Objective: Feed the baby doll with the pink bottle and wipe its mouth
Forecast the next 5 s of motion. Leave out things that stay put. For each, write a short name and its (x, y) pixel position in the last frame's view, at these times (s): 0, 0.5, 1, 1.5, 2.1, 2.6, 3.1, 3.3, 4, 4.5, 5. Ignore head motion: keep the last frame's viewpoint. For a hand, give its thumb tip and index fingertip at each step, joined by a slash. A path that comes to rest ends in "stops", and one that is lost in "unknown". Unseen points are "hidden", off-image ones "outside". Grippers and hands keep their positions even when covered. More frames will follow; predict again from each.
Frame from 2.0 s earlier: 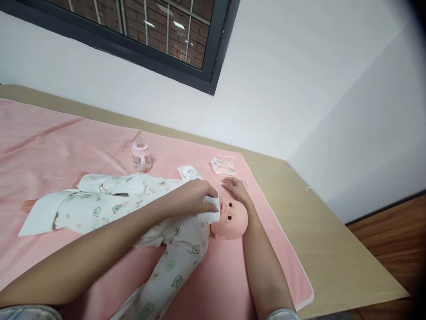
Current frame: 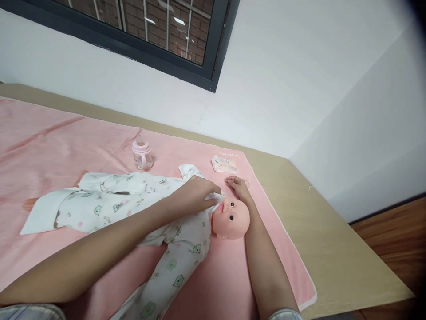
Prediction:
left hand: (214, 199)/(212, 205) (217, 198)/(220, 202) (214, 195)/(222, 200) (214, 198)/(225, 203) (215, 199)/(224, 204) (212, 201)/(222, 207) (214, 208)/(209, 214) (214, 206)/(208, 213) (213, 204)/(217, 208) (215, 201)/(217, 205) (216, 198)/(217, 204)

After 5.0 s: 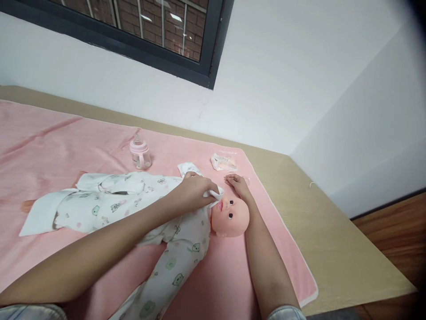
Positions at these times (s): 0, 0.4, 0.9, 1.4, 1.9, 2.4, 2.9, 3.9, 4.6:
white folded tissue: (216, 195) (218, 193) (219, 192) (220, 199) (220, 196) (218, 198) (216, 205) (216, 198) (219, 193)
left hand: (215, 196)/(216, 202) (214, 195)/(218, 202) (211, 195)/(223, 198) (214, 202)/(224, 207) (215, 198)/(224, 201) (216, 201)/(221, 205) (214, 209)/(204, 206) (212, 201)/(206, 207) (218, 196)/(218, 202)

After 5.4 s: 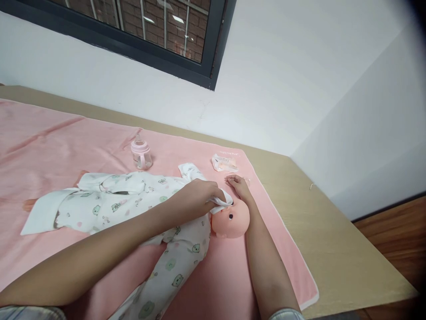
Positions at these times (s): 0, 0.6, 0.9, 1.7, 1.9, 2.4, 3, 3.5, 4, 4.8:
white folded tissue: (222, 202) (222, 199) (215, 182) (213, 158) (231, 163) (228, 156) (226, 161) stops
pink baby bottle: (141, 154) (141, 154) (141, 154) (141, 154) (141, 154) (141, 154) (141, 154) (141, 155) (142, 152) (199, 160)
clear bottle cap: hidden hidden hidden hidden hidden hidden (245, 174) (246, 180) (246, 181) (243, 150)
left hand: (211, 201)/(223, 209) (213, 198)/(225, 205) (210, 185)/(221, 187) (175, 148)/(180, 140) (141, 130)/(144, 126) (127, 128)/(126, 127) (131, 142)/(128, 133) (135, 159)/(141, 143) (142, 155)/(144, 142) (192, 170)/(203, 144)
right hand: (227, 179)/(227, 178) (227, 179)/(227, 178) (230, 176)/(229, 175) (225, 170)/(217, 168) (238, 171)/(233, 167) (231, 164)/(232, 153) (248, 166)/(246, 163) (243, 182)/(252, 175) (243, 182)/(253, 176) (231, 161)/(249, 136)

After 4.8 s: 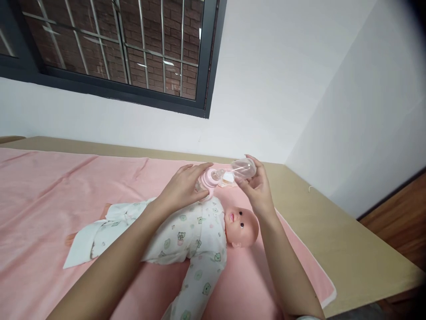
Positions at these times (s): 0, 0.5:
clear bottle cap: (244, 168) (224, 178)
left hand: (206, 189)/(211, 166) (212, 196)/(218, 168)
right hand: (236, 177)/(246, 157) (212, 194)/(223, 165)

